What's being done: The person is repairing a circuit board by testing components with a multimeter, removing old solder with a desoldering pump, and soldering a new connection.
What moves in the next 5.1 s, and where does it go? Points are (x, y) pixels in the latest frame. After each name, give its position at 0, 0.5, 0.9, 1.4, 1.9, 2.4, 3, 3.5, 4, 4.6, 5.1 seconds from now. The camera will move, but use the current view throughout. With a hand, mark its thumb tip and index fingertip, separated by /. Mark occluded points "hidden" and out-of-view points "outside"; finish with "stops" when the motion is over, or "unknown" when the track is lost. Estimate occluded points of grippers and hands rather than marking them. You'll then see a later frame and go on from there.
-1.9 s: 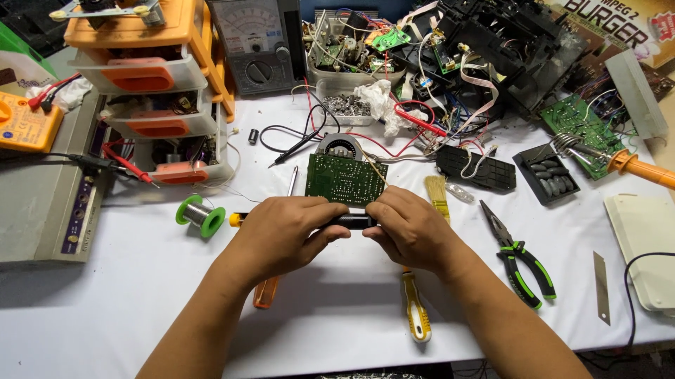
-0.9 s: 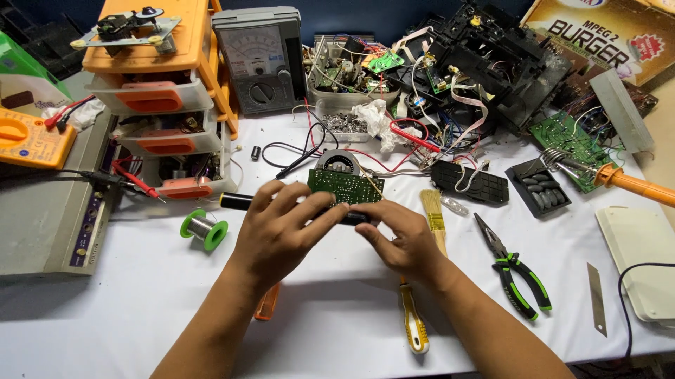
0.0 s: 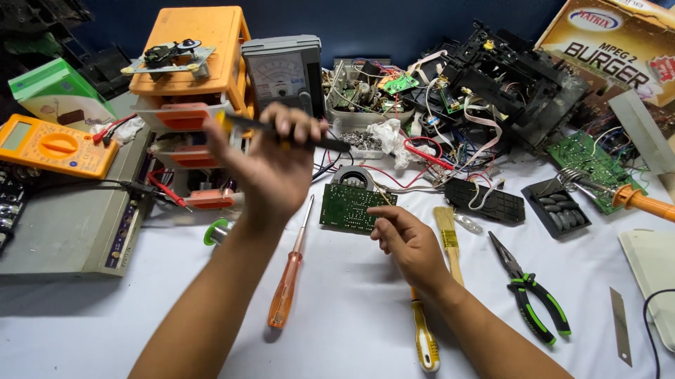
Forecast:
black and yellow desoldering pump: (285, 134) (308, 84) (317, 83) (332, 74) (334, 82) (327, 79) (329, 63) (327, 76) (329, 77) (325, 74) (337, 65)
left hand: (201, 127)/(275, 130) (295, 72)/(309, 70) (309, 72)/(318, 71) (343, 74)/(332, 45) (298, 51)/(333, 83) (320, 64)/(336, 67) (335, 61)/(332, 30) (312, 53)/(335, 79) (295, 48)/(328, 88) (314, 62)/(331, 78) (346, 69)/(350, 49)
right hand: (382, 221)/(370, 210) (368, 241)/(360, 224) (366, 242)/(359, 223) (366, 245)/(358, 225) (364, 251)/(356, 231) (362, 253)/(356, 230) (363, 254)/(355, 234) (360, 257)/(353, 233) stops

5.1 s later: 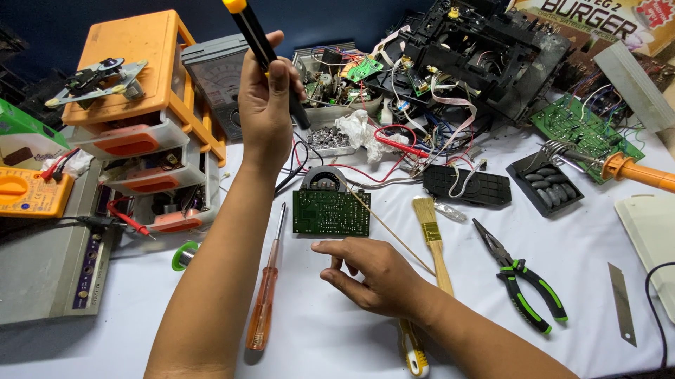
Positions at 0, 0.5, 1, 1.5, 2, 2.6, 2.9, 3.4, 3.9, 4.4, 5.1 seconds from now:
black and yellow desoldering pump: (270, 64) (265, 83) (274, 88) (269, 85) (267, 80) (264, 81) (268, 86) (270, 90) (255, 71) (192, 184) (179, 195)
thin wooden stick: (393, 233) (393, 233) (393, 233) (393, 233) (393, 233) (393, 233) (393, 233) (393, 233) (393, 233) (393, 233) (417, 195)
left hand: (279, 69)/(284, 43) (195, 62)/(266, 88) (209, 66)/(262, 87) (230, 69)/(257, 78) (243, 68)/(255, 73) (233, 71)/(254, 78) (235, 75)/(257, 77) (240, 81)/(258, 88) (254, 79)/(263, 46) (170, 199)/(187, 156) (186, 200)/(199, 186)
right hand: (324, 274)/(314, 250) (324, 275)/(315, 251) (324, 277)/(315, 251) (324, 277)/(314, 250) (324, 278)/(314, 251) (325, 278)/(314, 250) (325, 278)/(314, 251) (325, 278)/(314, 250) (327, 279)/(317, 252) (358, 229)/(343, 199) (426, 214)/(435, 195)

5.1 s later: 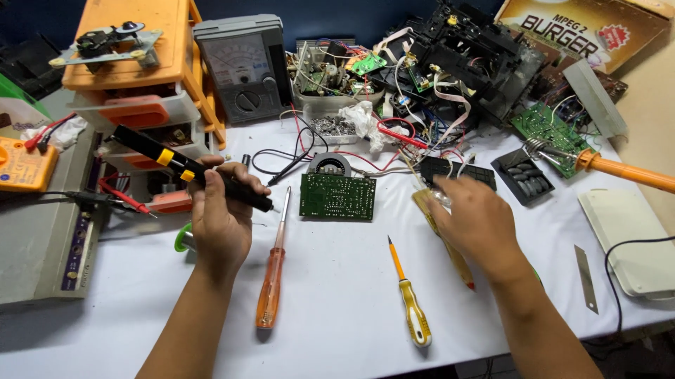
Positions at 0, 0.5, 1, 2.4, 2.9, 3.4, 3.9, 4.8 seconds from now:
black and yellow desoldering pump: (194, 171) (258, 180) (233, 177) (327, 295) (344, 281) (336, 265) stops
orange soldering iron: (589, 159) (589, 159) (589, 159) hidden hidden hidden (468, 162) (459, 164)
green spool of solder wire: (187, 238) (187, 238) (187, 238) (187, 238) (187, 238) (187, 238) (203, 230) (239, 213)
thin wooden stick: (422, 181) (441, 204) stops
left hand: (205, 174)/(218, 162) (265, 181)/(274, 180) (239, 183)/(255, 178) (304, 287)/(333, 275) (323, 278)/(345, 255) (280, 250)/(296, 232) (225, 231)/(228, 230) (326, 173)/(327, 166)
right hand: (430, 199)/(436, 183) (376, 199)/(377, 172) (420, 193)/(423, 168) unknown

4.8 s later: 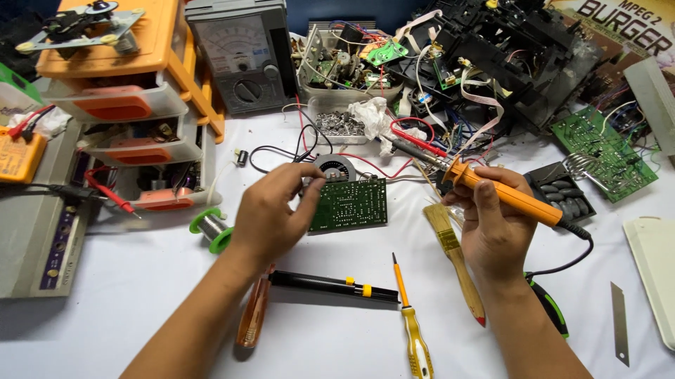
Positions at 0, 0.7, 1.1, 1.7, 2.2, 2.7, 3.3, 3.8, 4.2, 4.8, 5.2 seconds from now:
orange soldering iron: (480, 184) (509, 170) (501, 181) (524, 178) (457, 178) (442, 187) (438, 189) stops
small dark green circuit board: (347, 204) (347, 204) (346, 204) (322, 204) stops
left hand: (321, 183)/(324, 176) (329, 190)/(334, 185) (321, 187)/(329, 184) (304, 180)/(307, 174) (323, 195)/(322, 191) (322, 192)/(317, 196) stops
right hand: (490, 183)/(481, 169) (531, 164)/(508, 161) (521, 174)/(499, 171) (543, 170)/(523, 168) (459, 170)/(454, 164) (444, 184)/(439, 178) (440, 183)/(436, 179) stops

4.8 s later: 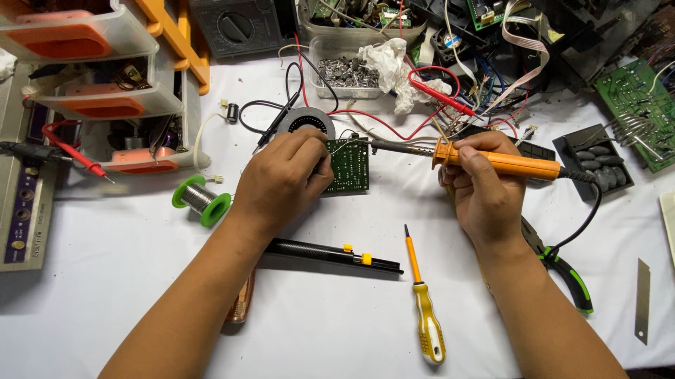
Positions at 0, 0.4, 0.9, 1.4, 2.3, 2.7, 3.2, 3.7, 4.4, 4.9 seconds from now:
orange soldering iron: (466, 158) (466, 159) (466, 158) (467, 158) (464, 156) (466, 155) (466, 152) (465, 151) (509, 140) (542, 193)
right hand: (467, 149)/(458, 146) (466, 149)/(458, 146) (465, 149)/(457, 145) (465, 150)/(459, 146) (467, 146)/(458, 142) (469, 144)/(458, 141) (472, 140)/(461, 140) (468, 138)/(457, 139) (517, 125)/(503, 128) (551, 185)/(544, 188)

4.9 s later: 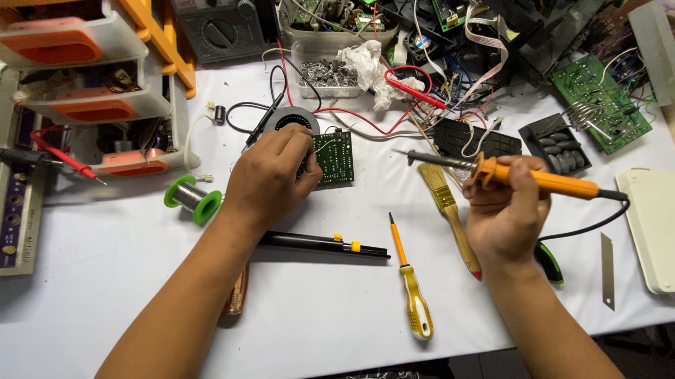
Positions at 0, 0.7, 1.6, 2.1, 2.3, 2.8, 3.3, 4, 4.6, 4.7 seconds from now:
orange soldering iron: (508, 174) (505, 107) (469, 106) (465, 113) (449, 132) (446, 140) stops
left hand: (306, 155)/(305, 152) (298, 160)/(301, 161) (317, 147)/(318, 141) stops
right hand: (516, 166)/(510, 169) (509, 94)/(504, 99) (475, 89)/(460, 97) (476, 97)/(462, 104) (460, 118)/(448, 125) (456, 126)/(446, 132) stops

